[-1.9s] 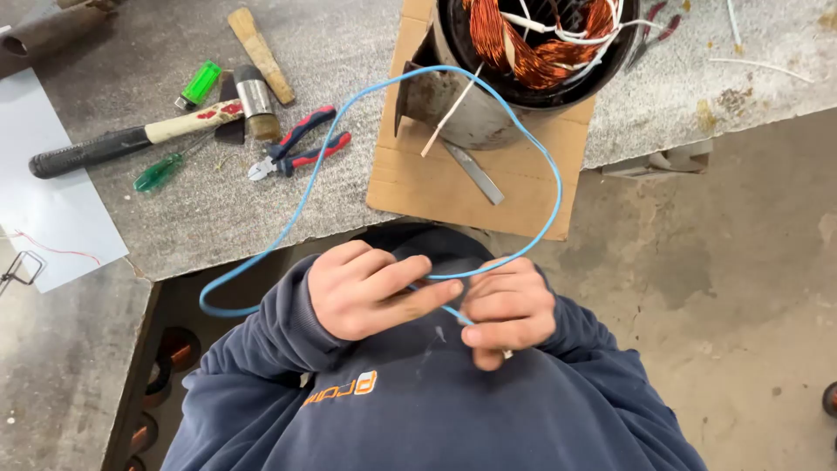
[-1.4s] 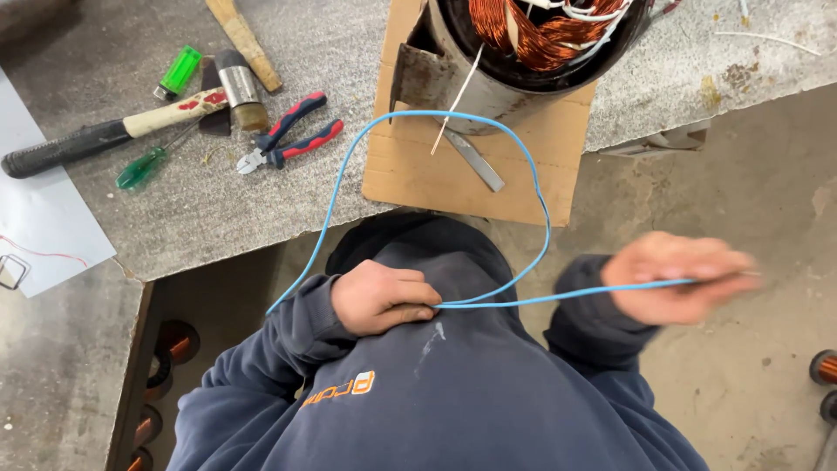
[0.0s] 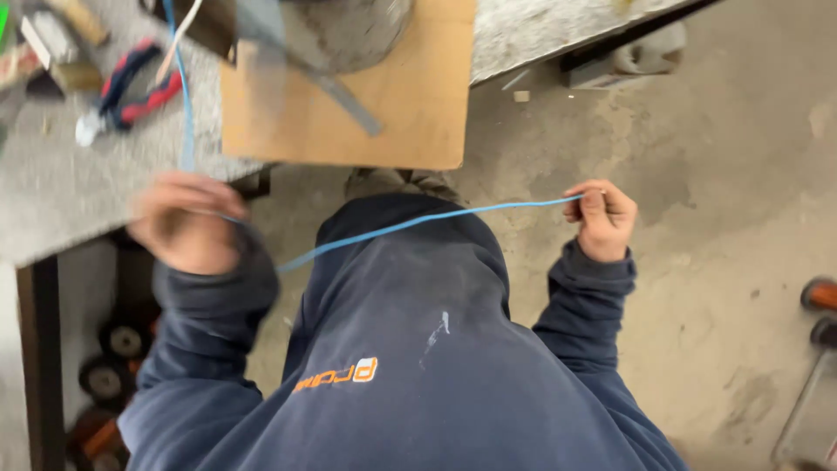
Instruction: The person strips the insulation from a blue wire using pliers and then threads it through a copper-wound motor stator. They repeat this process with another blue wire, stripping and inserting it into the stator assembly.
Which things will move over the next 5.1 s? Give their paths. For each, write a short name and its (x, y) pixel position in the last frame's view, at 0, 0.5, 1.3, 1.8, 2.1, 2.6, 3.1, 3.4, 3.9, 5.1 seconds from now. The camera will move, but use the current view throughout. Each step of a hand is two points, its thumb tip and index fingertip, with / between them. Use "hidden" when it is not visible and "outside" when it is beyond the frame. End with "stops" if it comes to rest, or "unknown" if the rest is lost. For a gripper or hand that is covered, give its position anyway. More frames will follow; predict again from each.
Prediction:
blue insulated wire: (366, 235) (287, 170) (226, 209) (148, 215) (125, 199) (145, 213) (185, 212) (335, 226) (373, 224) (387, 215)
red and blue cutting pliers: (127, 94) (127, 94) (127, 94) (163, 106) (213, 153) (195, 205) (233, 205) (417, 233) (563, 184) (519, 34)
left hand: (205, 205)/(196, 200) outside (226, 231)/(247, 229) (142, 235)/(159, 217) (118, 220)/(143, 218) (139, 226)/(156, 221) (181, 222)/(198, 216) (315, 236)/(330, 230) (332, 236)/(337, 243) (350, 231)/(344, 227)
right hand: (593, 189)/(576, 193) (544, 154)/(528, 155) (175, 141)/(165, 119) (169, 124)/(168, 82) (214, 195)/(204, 171) (225, 218)/(174, 182) (244, 212)/(224, 187) (405, 223)/(419, 217) (544, 193)/(565, 167) (423, 208)/(434, 207)

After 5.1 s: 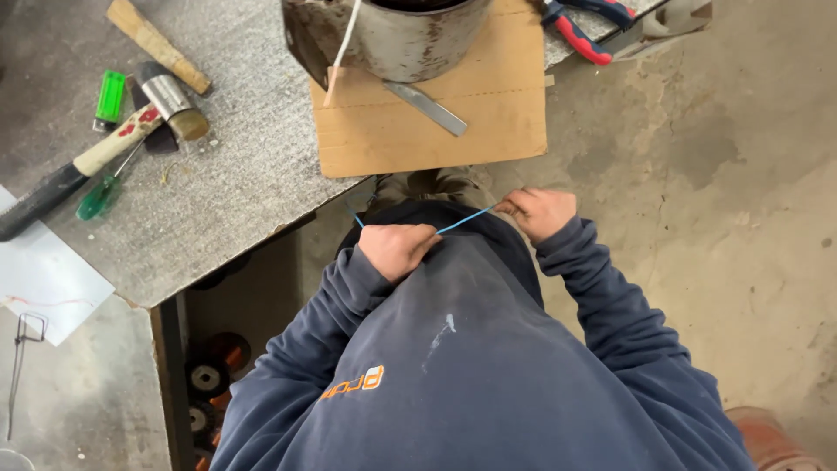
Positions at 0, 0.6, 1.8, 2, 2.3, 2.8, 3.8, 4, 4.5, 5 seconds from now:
blue insulated wire: (464, 220) (478, 209) (455, 185) (455, 197) (430, 184) (444, 207) (369, 161) (324, 155) (341, 167) (240, 123)
copper-wound motor stator: (392, 37) (392, 37) (392, 37) (392, 37) (392, 37) (392, 37) (392, 37) (392, 37) outside outside
brown cardboard sheet: (432, 111) (432, 111) (432, 111) (432, 111) (432, 111) (432, 111) (432, 111) (432, 111) (432, 111) outside
left hand: (436, 240)/(428, 238) (366, 253)/(361, 250) (319, 260)/(316, 254) (305, 253)/(302, 248) (311, 211)/(313, 207) (304, 209)/(303, 206) (292, 160)/(284, 149) (226, 92)/(220, 62) (194, 33)/(238, 26) outside
right hand: (496, 208)/(506, 206) (593, 176)/(607, 175) (626, 115)/(633, 119) (639, 129)/(652, 131) (556, 147)/(568, 133) (572, 156)/(584, 151) (562, 37)/(564, 12) unknown

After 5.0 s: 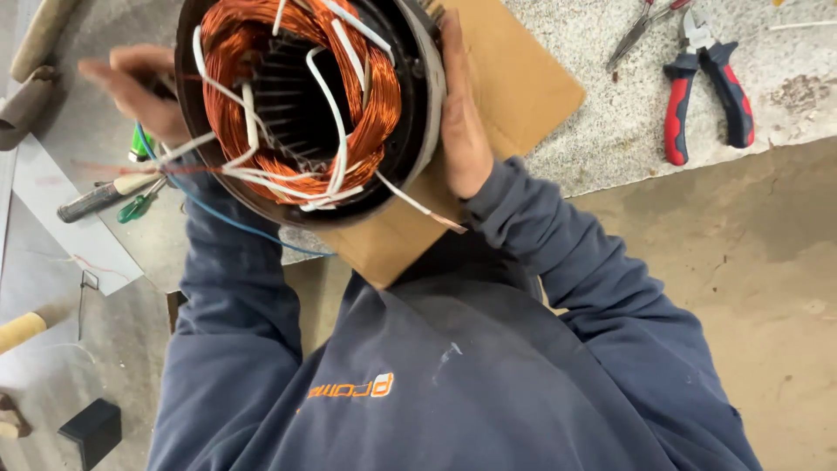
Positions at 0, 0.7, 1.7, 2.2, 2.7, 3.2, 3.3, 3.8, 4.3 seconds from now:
blue insulated wire: (222, 218) (222, 122) (73, 305) (135, 263) (183, 186) (171, 147) (168, 141) (169, 141) (161, 147)
copper-wound motor stator: (307, 105) (311, 54) (207, 110) stops
brown cardboard sheet: (490, 111) (377, 189) (257, 230) stops
left hand: (124, 68)/(144, 76) outside (88, 254)/(55, 236) (127, 184)/(114, 171) (90, 41)/(81, 26) (132, 23)/outside (128, 17)/outside (142, 18)/outside (130, 3)/outside
right hand: (450, 109)/(445, 33) (427, 153)/(425, 115) (185, 361)/(152, 325) (224, 366)/(195, 317) (411, 242)/(412, 223) (227, 67)/(184, 44) (131, 7)/outside outside (201, 24)/outside

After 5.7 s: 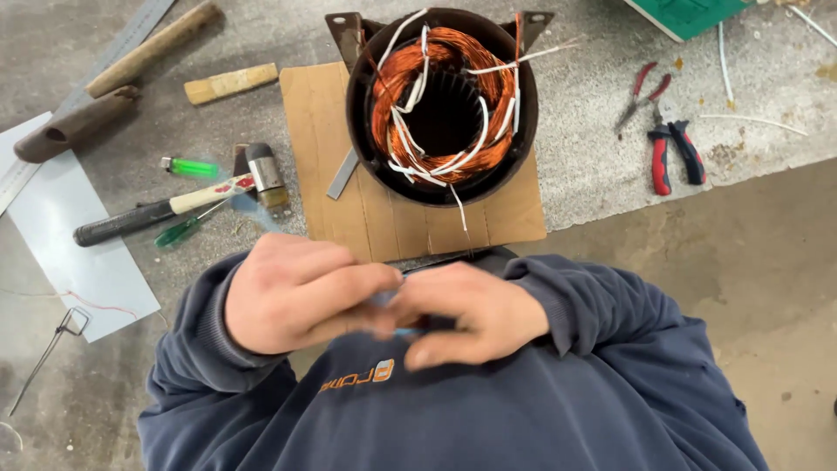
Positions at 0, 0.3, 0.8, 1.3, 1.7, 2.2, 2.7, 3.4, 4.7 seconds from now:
blue insulated wire: (386, 301) (472, 278) (504, 285) (497, 286) (497, 321) (503, 303) (512, 276) (532, 259) (645, 128)
left hand: (376, 318)/(384, 269) (343, 287)/(344, 259) (486, 283)/(494, 267) (482, 300)/(483, 285) (488, 327)/(480, 314) (494, 305)/(491, 304) (499, 290)/(499, 275) (535, 278)/(529, 265) unknown
right hand: (423, 366)/(405, 332) (603, 295)/(598, 283) (518, 316)/(504, 263) (512, 297)/(504, 281) (507, 318)/(499, 309) (516, 304)/(508, 291) (526, 279)/(526, 259) (539, 260)/(531, 245) (654, 138)/(659, 136)

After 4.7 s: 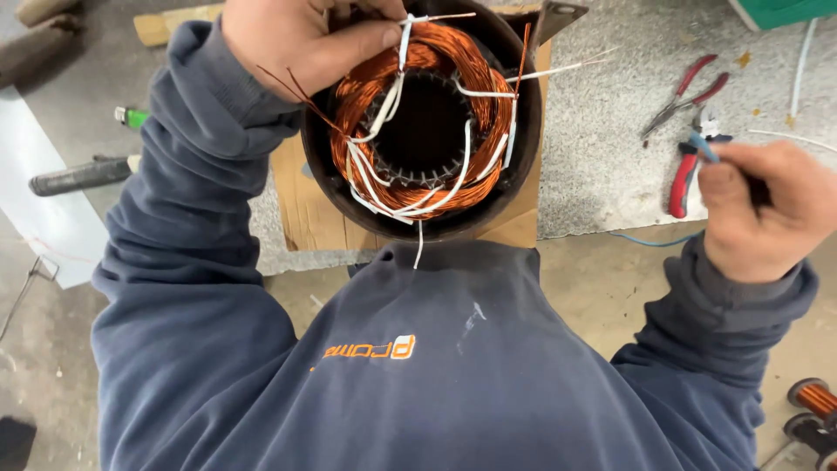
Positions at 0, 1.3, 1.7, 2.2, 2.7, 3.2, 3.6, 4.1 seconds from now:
blue insulated wire: (704, 150) (659, 149) (652, 154) (656, 158) (651, 166) (623, 139) (610, 127) (605, 128)
right hand: (712, 167)/(718, 165) (492, 14)/outside (491, 21)/outside (499, 14)/outside (501, 9)/outside outside outside outside

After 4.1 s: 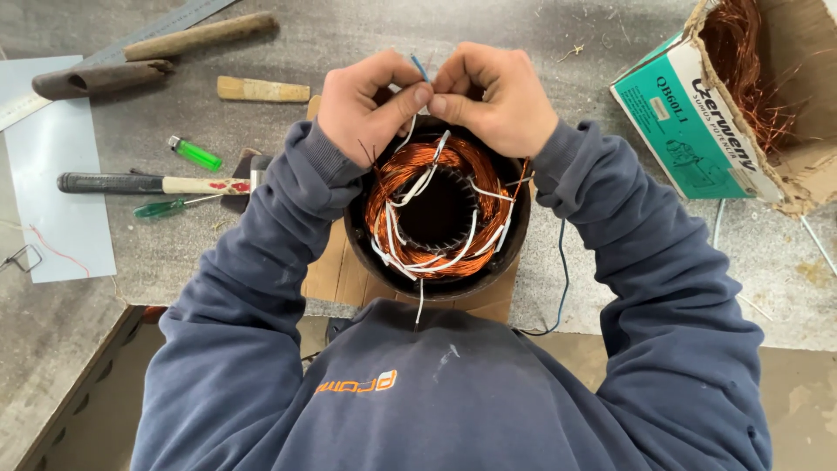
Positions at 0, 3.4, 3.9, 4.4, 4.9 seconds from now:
blue insulated wire: (562, 235) (572, 237) (542, 251) (502, 208) (490, 201)
left hand: (427, 92)/(420, 90) (466, 134)/(469, 125) (455, 145)/(465, 140) (455, 147)/(465, 140) (452, 138)/(462, 137)
right hand: (433, 101)/(442, 90) (506, 143)/(507, 135) (513, 189)/(517, 160) (512, 260)/(520, 229) (511, 243)/(508, 228)

